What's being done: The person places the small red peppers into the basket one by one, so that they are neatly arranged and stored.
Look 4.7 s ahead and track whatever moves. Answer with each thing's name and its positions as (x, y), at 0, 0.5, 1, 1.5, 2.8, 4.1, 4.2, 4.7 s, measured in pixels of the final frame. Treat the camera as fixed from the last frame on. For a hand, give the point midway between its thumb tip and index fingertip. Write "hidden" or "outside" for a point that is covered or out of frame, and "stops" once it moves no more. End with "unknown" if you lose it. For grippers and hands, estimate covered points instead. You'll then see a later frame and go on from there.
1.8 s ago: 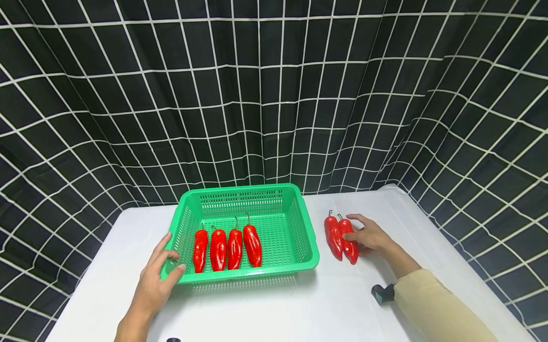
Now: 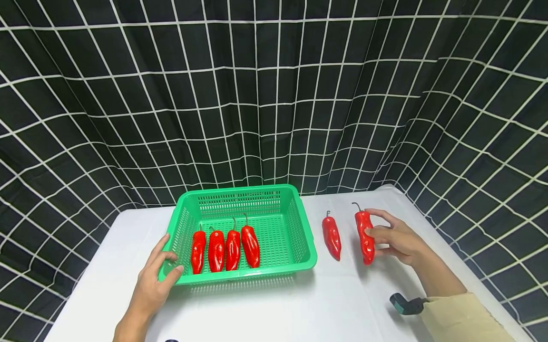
small red pepper: (366, 237) (364, 234) (357, 230) (346, 229) (293, 230) (264, 239) (264, 240) (268, 243)
right hand: (370, 220) (369, 216) (362, 213) (352, 211) (297, 212) (266, 224) (266, 225) (268, 231)

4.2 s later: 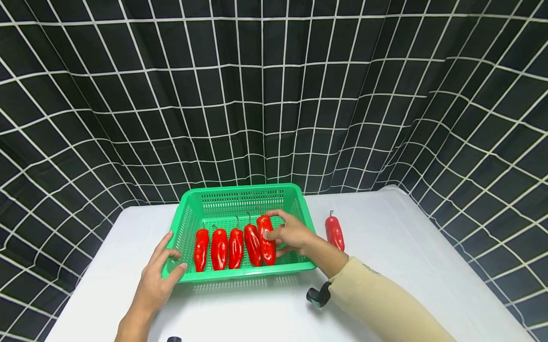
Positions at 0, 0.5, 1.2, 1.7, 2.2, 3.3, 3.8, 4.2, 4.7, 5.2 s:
small red pepper: (335, 234) (335, 234) (335, 234) (335, 234) (335, 234) (335, 234) (335, 234) (335, 234) (347, 230) (349, 231)
right hand: (269, 224) (272, 230) (269, 223) (281, 209) (308, 208) (356, 201) (355, 208) (346, 217) (339, 223) (341, 228)

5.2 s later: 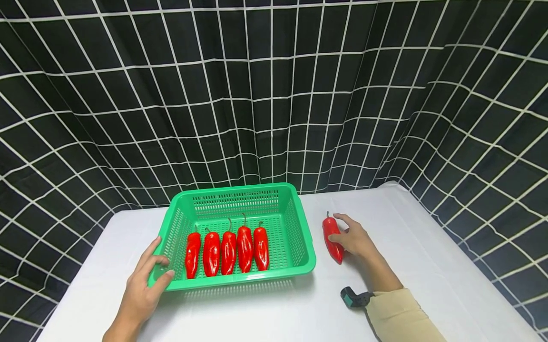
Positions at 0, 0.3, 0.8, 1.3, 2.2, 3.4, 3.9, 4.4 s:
small red pepper: (333, 239) (336, 236) (339, 229) (341, 226) (326, 226) (297, 234) (291, 236) (289, 239)
right hand: (339, 228) (342, 223) (348, 218) (351, 213) (334, 210) (301, 215) (295, 217) (294, 219)

